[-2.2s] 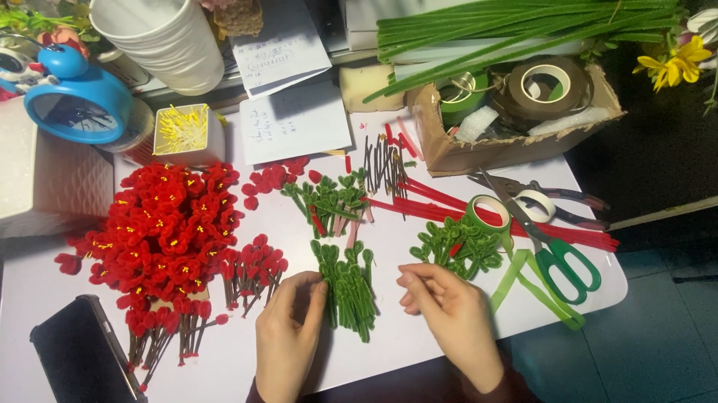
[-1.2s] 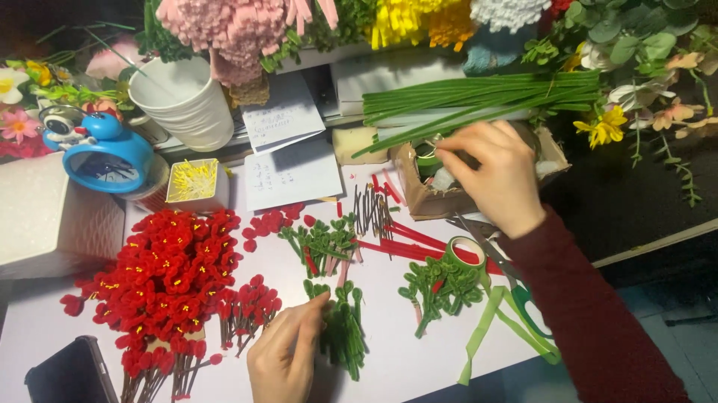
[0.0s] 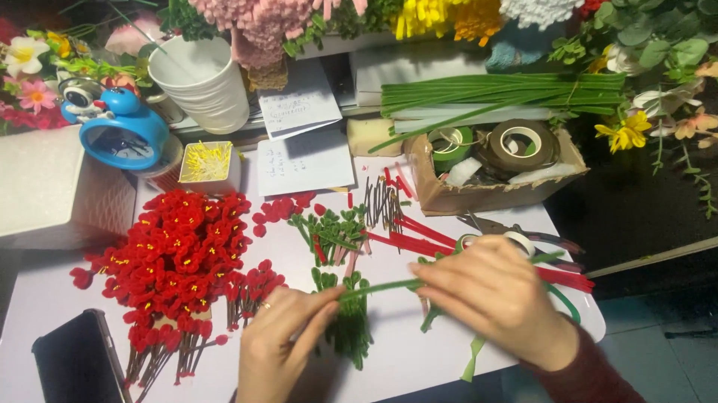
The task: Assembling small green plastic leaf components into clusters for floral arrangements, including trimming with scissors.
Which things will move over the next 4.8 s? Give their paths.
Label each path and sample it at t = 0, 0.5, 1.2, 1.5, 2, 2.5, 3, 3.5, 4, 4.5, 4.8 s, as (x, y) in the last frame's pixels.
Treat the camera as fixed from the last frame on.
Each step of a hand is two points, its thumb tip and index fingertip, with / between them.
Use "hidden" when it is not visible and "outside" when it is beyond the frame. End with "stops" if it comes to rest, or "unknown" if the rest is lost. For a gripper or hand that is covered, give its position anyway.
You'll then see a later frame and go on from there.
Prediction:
green pipe cleaner: (404, 284) (362, 297) (473, 273) (474, 308) (474, 312) (403, 335) (409, 325) (407, 335) (410, 334) (397, 344) (403, 339)
left hand: (338, 312)/(342, 289) (411, 310)/(407, 278) (341, 296)/(342, 285) (390, 312)/(392, 301) (381, 304)/(384, 295) (354, 284)/(354, 274) (356, 283)/(353, 278) (367, 286)/(373, 283) (374, 300)/(385, 295) (391, 316)/(397, 324) (391, 317)/(394, 325)
right hand: (421, 296)/(416, 273) (443, 298)/(435, 283) (589, 302)/(579, 239) (440, 305)/(422, 302) (460, 305)/(435, 297) (391, 316)/(385, 303) (398, 306)/(394, 296) (386, 310)/(386, 297) (386, 309)/(402, 292) (396, 314)/(403, 309) (396, 306)/(401, 308)

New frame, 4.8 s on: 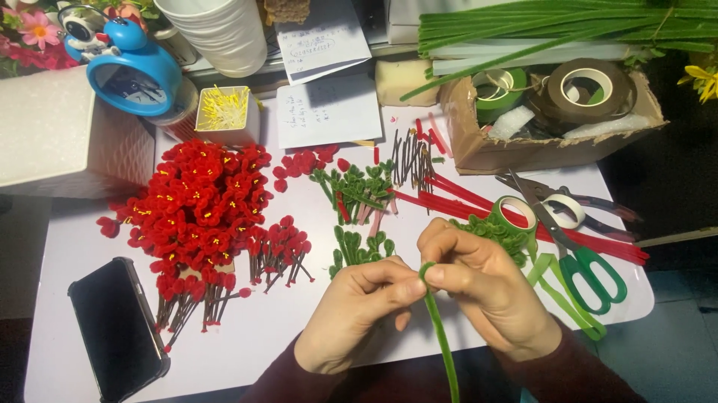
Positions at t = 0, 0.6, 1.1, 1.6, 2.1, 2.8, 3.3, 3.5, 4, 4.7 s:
green pipe cleaner: (434, 310) (434, 306) (433, 323) (428, 324) (436, 329) (426, 315) (433, 321) (441, 293) (464, 242) (419, 320)
left hand: (421, 285)/(424, 294) (429, 281)/(441, 284) (439, 304)/(448, 303) (435, 306)/(437, 300) (439, 317)/(448, 322) (430, 291)/(434, 280) (424, 284)/(426, 281) (422, 284)/(432, 286) (433, 305)/(434, 311) (428, 301)/(431, 305)
right hand: (428, 274)/(433, 276) (435, 266)/(441, 273) (435, 289)/(452, 298) (439, 288)/(449, 301) (452, 302)/(436, 290) (446, 288)/(446, 285) (418, 311)/(424, 319) (449, 301)/(453, 294) (452, 293)/(472, 272) (450, 301)/(442, 278)

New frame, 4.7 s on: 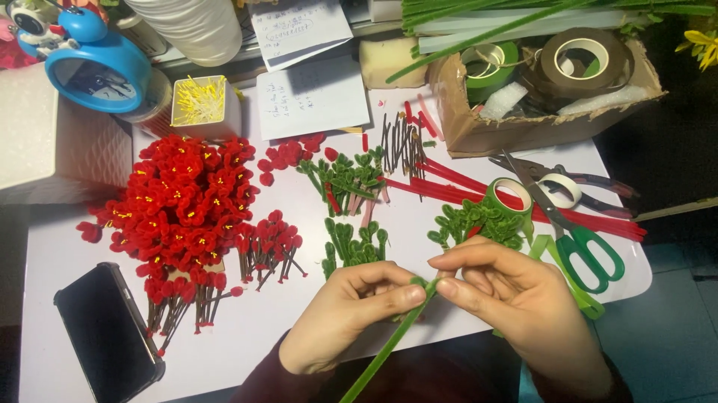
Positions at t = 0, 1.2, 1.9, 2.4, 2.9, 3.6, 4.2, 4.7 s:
green pipe cleaner: (413, 313) (422, 292) (429, 300) (441, 268) (423, 293) (436, 280) (443, 282) (442, 299)
left hand: (421, 294)/(425, 298) (439, 276)/(444, 256) (442, 280)/(435, 268) (438, 277)/(437, 265) (432, 281)/(433, 272) (434, 282)/(431, 278) (433, 282)/(438, 278) (447, 297)/(448, 298)
right hand: (443, 292)/(435, 269) (465, 262)/(465, 251) (456, 260)/(461, 261) (456, 273)/(470, 250) (483, 268)/(469, 244) (452, 281)/(462, 280) (450, 296)/(456, 270) (458, 319)/(456, 294)

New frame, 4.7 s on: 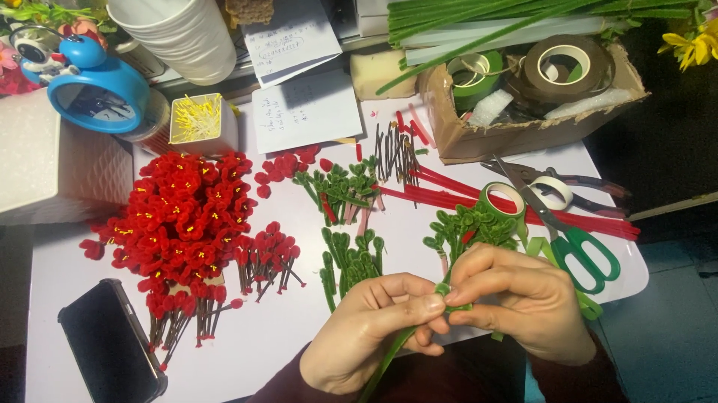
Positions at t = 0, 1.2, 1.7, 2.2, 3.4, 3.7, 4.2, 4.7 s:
green pipe cleaner: (435, 305) (417, 301) (420, 303) (410, 279) (385, 281) (406, 274) (414, 268) (406, 285)
left hand: (440, 302)/(442, 304) (419, 286)/(420, 282) (424, 292)/(424, 286) (396, 266)/(394, 253) (395, 249)/(415, 266) (410, 283)/(415, 271) (417, 278)/(420, 275) (414, 277)/(419, 282)
right hand: (451, 324)/(447, 299) (458, 285)/(449, 259) (432, 283)/(445, 296) (399, 297)/(406, 289) (429, 277)/(403, 254) (426, 283)/(423, 258) (432, 273)/(450, 254) (439, 272)/(434, 269)

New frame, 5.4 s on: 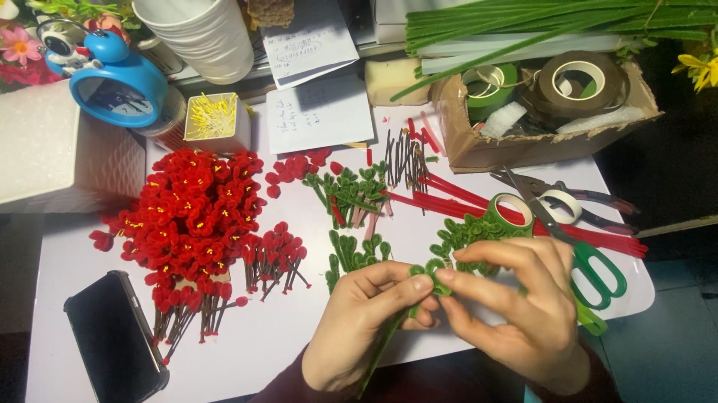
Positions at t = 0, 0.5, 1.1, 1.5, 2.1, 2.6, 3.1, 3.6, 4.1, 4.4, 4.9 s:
green pipe cleaner: (422, 284) (433, 288) (443, 332) (443, 325) (443, 284) (444, 280) (440, 299) (445, 302) (451, 307) (447, 302) (449, 324)
left hand: (426, 282)/(433, 289) (432, 293)/(434, 295) (447, 321)/(453, 330) (446, 317)/(451, 323) (438, 294)/(435, 296) (437, 297)/(440, 288) (427, 308)/(427, 298) (435, 307)/(432, 307) (439, 310)/(431, 304) (434, 301)/(434, 298) (427, 331)/(436, 314)
right hand: (444, 290)/(446, 271) (445, 294)/(449, 294) (468, 330)/(442, 301) (459, 313)/(456, 303) (444, 279)/(443, 279) (454, 284)/(445, 274) (440, 294)/(439, 300) (447, 319)/(447, 301) (452, 315)/(452, 299) (454, 302)/(446, 290) (453, 317)/(443, 317)

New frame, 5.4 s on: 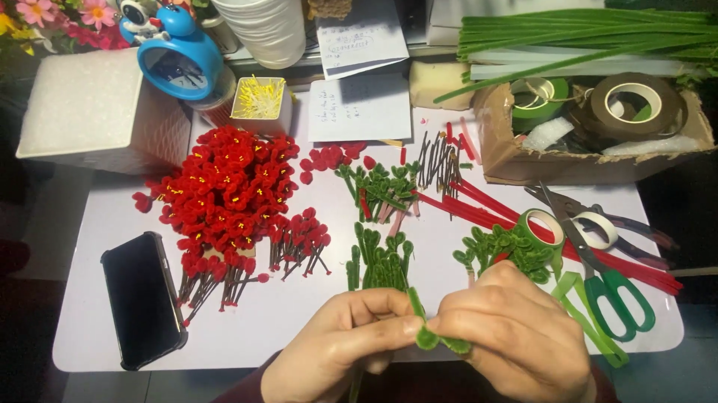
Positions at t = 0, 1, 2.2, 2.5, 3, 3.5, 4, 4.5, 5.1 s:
green pipe cleaner: (426, 331) (452, 295) (435, 268) (440, 243) (447, 244) (437, 219) (456, 262) (440, 223) (440, 223)
green-handled scissors: (592, 266) (592, 266) (592, 266) (596, 269) (597, 263) (551, 330) (474, 321) (473, 310) (597, 276)
left hand: (422, 324)/(411, 334) (438, 306)/(440, 291) (428, 285)/(435, 283) (434, 263)/(443, 259) (443, 262)/(442, 258) (426, 250)/(426, 247) (438, 276)/(436, 287) (418, 264)/(418, 272) (437, 276)/(436, 268)
right hand: (444, 330)/(437, 317) (458, 294)/(448, 283) (604, 268)/(594, 260) (608, 304)/(621, 290) (612, 302)/(630, 293) (558, 390)/(573, 346) (479, 378)/(489, 359) (465, 345)/(492, 358) (613, 319)/(624, 300)

